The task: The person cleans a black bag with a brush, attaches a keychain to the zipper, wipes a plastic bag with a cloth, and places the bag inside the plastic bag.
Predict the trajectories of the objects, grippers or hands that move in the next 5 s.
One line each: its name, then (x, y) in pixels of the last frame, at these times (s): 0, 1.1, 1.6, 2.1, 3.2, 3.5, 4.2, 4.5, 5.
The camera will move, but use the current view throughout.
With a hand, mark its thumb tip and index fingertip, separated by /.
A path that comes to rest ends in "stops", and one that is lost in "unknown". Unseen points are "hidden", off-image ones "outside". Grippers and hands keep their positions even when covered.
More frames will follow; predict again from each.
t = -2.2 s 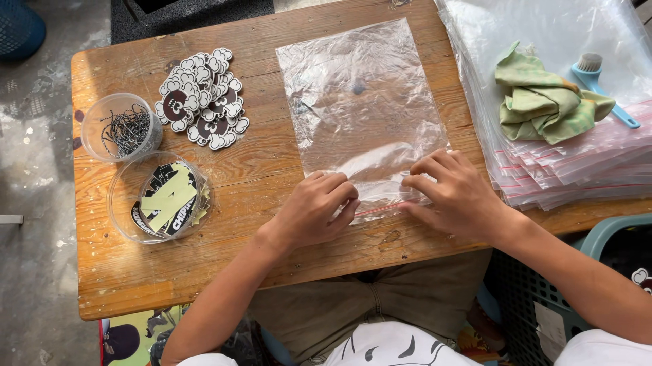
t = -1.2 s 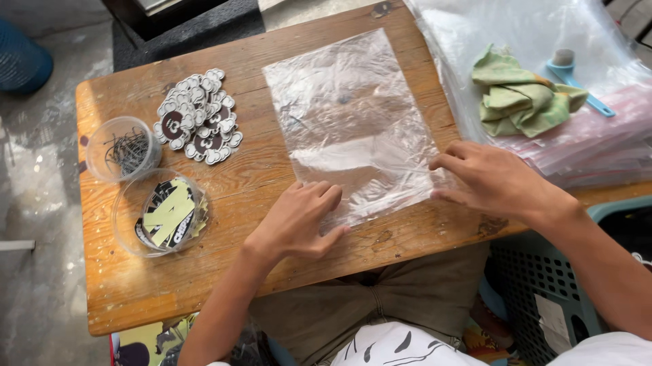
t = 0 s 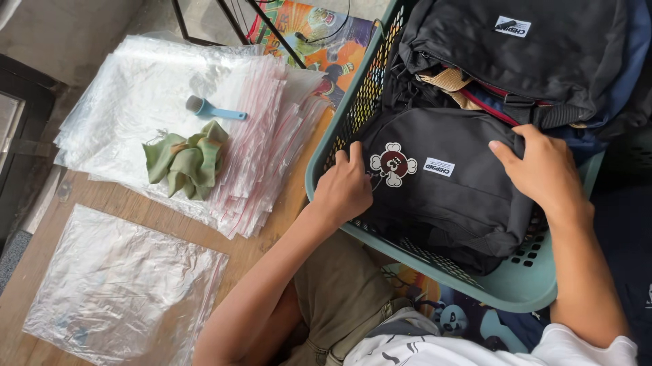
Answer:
clear plastic zip bag: (124, 290) (124, 290) (124, 290) (124, 290) (107, 309) (91, 287) (92, 285) (83, 298) (67, 320)
black pouch with skull keychain: (443, 188) (144, 335) (157, 339) (159, 346) (136, 324) (129, 321) (117, 359) outside (156, 340)
left hand: (366, 179)/(358, 162) (99, 349)/(112, 330) (97, 350)/(105, 344) (111, 347)/(115, 342) (182, 352)/(164, 336) (171, 318)/(138, 305) (165, 339)/(149, 327) (142, 352)/(133, 360) (100, 356)/outside
right hand: (494, 145)/(514, 133) (183, 284)/(181, 278) (150, 285)/(162, 250) (160, 301)/(149, 279) (138, 299)/(119, 280) (138, 296)/(118, 281) (158, 314)/(135, 304) (188, 325)/(163, 321) (187, 303)/(175, 282)

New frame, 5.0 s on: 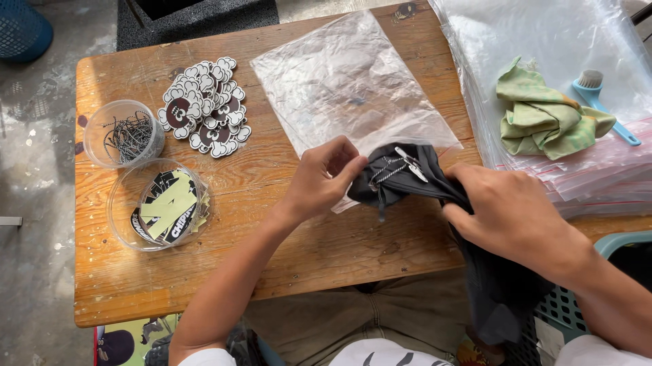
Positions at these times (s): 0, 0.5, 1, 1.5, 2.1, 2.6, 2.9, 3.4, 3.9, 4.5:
clear plastic zip bag: (348, 102) (338, 96) (335, 98) (341, 106) (348, 110) (351, 109) (353, 106) (361, 106) (362, 106) (366, 110)
black pouch with skull keychain: (464, 219) (406, 203) (395, 204) (384, 194) (366, 176) (365, 179) (364, 159) (366, 135) (368, 114) (369, 110)
left hand: (366, 160)/(356, 169) (381, 170)/(373, 172) (371, 219)/(354, 186) (370, 243)/(338, 194) (350, 215)/(328, 199) (342, 293)/(337, 201) (338, 252)/(331, 203) (337, 240)/(319, 183) (329, 205)/(321, 194) (318, 206)/(320, 192)
right hand: (451, 206)/(452, 180) (406, 161)/(425, 146) (438, 147)/(447, 146) (443, 235)/(433, 132) (423, 184)/(439, 174) (444, 229)/(414, 163) (439, 207)/(416, 160) (429, 192)/(424, 153) (425, 181)/(423, 165) (442, 177)/(440, 167)

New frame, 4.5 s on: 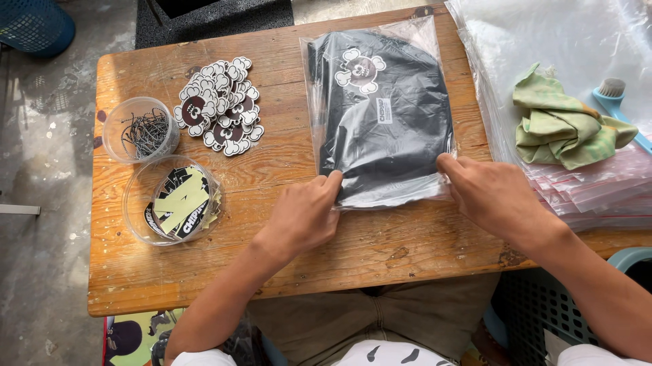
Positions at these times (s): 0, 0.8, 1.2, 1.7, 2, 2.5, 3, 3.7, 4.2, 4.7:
clear plastic zip bag: (380, 114) (381, 136) (381, 136) (381, 136) (381, 136) (381, 136) (379, 135) (381, 130) (384, 136) (382, 137)
black pouch with skull keychain: (383, 114) (382, 135) stops
black rectangular logo sticker: hidden hidden hidden (140, 247) (98, 258) (360, 235) (418, 274) (374, 141) (369, 150) (369, 150)
left hand: (328, 209)/(331, 195) (284, 256)/(281, 242) (151, 255)/(151, 254) (122, 254)/(121, 250) (115, 239)/(118, 236) (345, 185)/(365, 192) (378, 219)/(370, 224) (376, 223)/(379, 224) (385, 239)/(400, 208) (378, 226)/(375, 210)
right hand: (455, 184)/(453, 173) (414, 225)/(432, 192) (210, 218)/(203, 205) (183, 200)/(180, 197) (165, 220)/(130, 215) (419, 248)/(410, 236) (449, 323)/(438, 290) (376, 213)/(372, 167) (374, 248)/(381, 188) (476, 224)/(477, 221)

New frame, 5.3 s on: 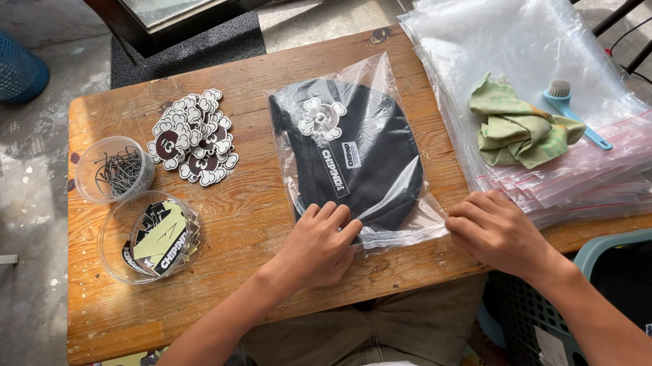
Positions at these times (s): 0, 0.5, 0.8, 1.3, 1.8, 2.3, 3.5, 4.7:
right hand: (449, 223)/(452, 226) (442, 227)/(447, 229) (444, 226)/(448, 230) (444, 226)/(450, 233) (436, 229)/(443, 235) (443, 227)/(445, 233) (434, 230)/(439, 234) (425, 230)/(423, 232)

